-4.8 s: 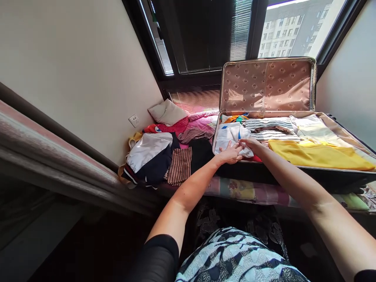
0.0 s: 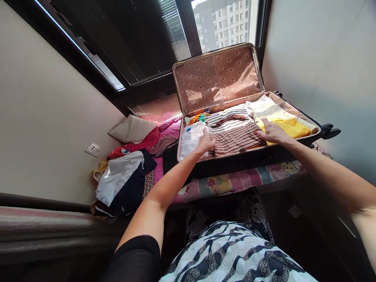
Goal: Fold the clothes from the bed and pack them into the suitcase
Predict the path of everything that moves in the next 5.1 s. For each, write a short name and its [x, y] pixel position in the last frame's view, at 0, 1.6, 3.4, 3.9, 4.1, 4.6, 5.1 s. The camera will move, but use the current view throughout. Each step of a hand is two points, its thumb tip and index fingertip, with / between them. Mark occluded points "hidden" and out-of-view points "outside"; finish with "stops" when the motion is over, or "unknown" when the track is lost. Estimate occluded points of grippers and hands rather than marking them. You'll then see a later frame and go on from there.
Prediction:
folded black pants: [170, 158] [173, 167] [212, 126] [229, 104] [227, 113] stops
left hand: [220, 138]/[211, 129] [178, 174]/[177, 176] [172, 118]/[170, 117] [199, 103]/[196, 101] [205, 107]/[201, 101] [223, 120]/[220, 114] [222, 122]/[221, 117]
right hand: [252, 130]/[257, 119] [184, 156]/[185, 152] [245, 116]/[244, 111] unknown

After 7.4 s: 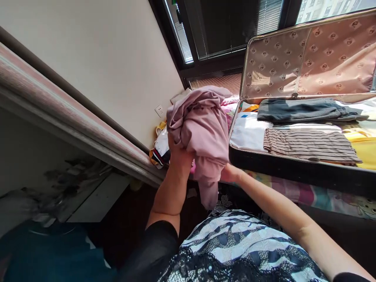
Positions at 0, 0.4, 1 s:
right hand: [228, 159]/[199, 162] [242, 173]/[217, 161] [225, 153]/[218, 134]

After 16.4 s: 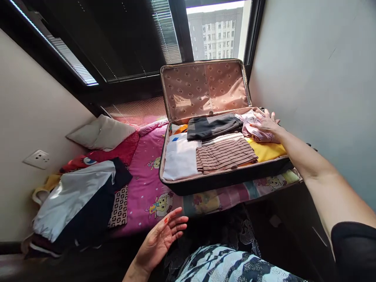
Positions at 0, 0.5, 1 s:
left hand: [168, 221]/[180, 211] [169, 226]/[178, 219] [121, 230]/[117, 225]

